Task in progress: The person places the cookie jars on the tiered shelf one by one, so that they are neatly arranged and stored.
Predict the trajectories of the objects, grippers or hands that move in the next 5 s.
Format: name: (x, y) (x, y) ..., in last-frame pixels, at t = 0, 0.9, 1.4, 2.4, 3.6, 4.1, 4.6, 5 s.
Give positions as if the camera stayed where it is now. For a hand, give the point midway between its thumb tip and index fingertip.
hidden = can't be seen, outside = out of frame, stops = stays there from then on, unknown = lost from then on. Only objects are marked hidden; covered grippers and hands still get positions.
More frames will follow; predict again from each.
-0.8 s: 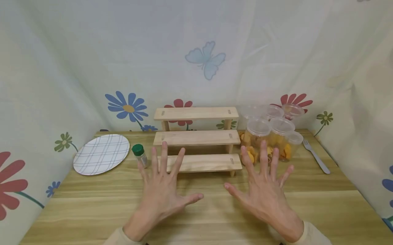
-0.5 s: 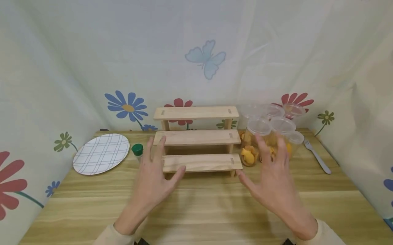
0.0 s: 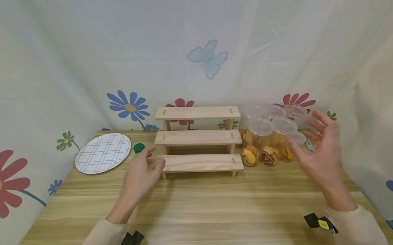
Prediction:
small clear jar of orange cookies: (292, 146) (292, 146) (292, 146) (292, 147) (319, 105) (287, 87) (237, 87) (203, 91)
left hand: (157, 152) (159, 159) stops
right hand: (294, 126) (306, 131) (299, 136) (286, 145) (309, 103) (279, 84) (231, 84) (198, 87)

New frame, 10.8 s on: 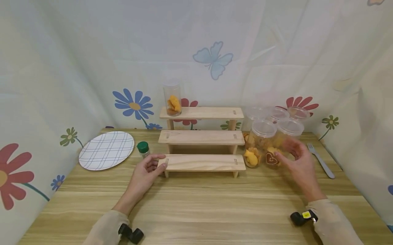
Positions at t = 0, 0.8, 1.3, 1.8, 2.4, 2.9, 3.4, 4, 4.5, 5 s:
tall clear jar with heart cookie: (282, 142) (308, 119) (307, 94) (268, 84) (228, 85) (209, 89) (203, 89) stops
right hand: (274, 145) (298, 124) (296, 99) (258, 87) (221, 87) (205, 89) (200, 91) (203, 92) (221, 92) (251, 103)

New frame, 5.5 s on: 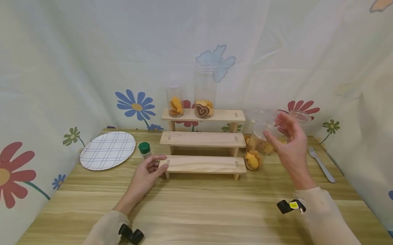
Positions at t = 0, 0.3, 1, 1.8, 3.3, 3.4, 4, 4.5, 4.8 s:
tall clear jar with fish-shaped cookie: (259, 146) (259, 146) (259, 146) (259, 146) (273, 130) (272, 128) (266, 108) (252, 93) (242, 93)
right hand: (265, 123) (265, 132) (255, 144) (252, 148) (263, 132) (263, 128) (256, 110) (243, 95) (235, 94)

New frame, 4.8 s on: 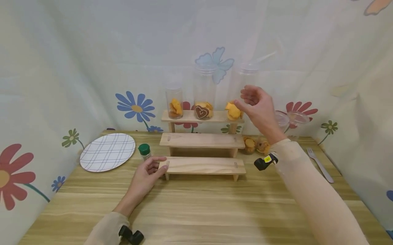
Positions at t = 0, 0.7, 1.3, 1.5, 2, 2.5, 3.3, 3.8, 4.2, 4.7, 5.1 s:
tall clear jar of yellow biscuits: (292, 131) (292, 131) (292, 131) (292, 131) (292, 131) (292, 131) (292, 131) (292, 131) (292, 131) (285, 132) (284, 132)
right hand: (234, 95) (229, 96) (229, 98) (230, 97) (243, 99) (273, 105) (304, 110) (300, 124) (295, 129) (287, 133) (285, 133)

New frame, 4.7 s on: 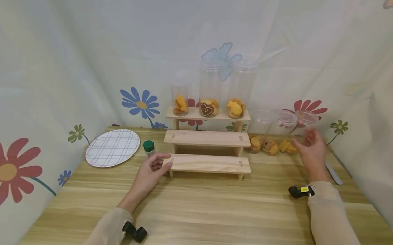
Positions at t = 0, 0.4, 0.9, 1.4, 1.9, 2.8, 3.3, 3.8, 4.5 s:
tall clear jar of yellow biscuits: (298, 132) (297, 132) (297, 132) (310, 127) (336, 114) (317, 101) (250, 111) (195, 111) (179, 115)
right hand: (295, 132) (292, 133) (289, 134) (301, 131) (322, 120) (300, 109) (239, 115) (191, 117) (176, 120)

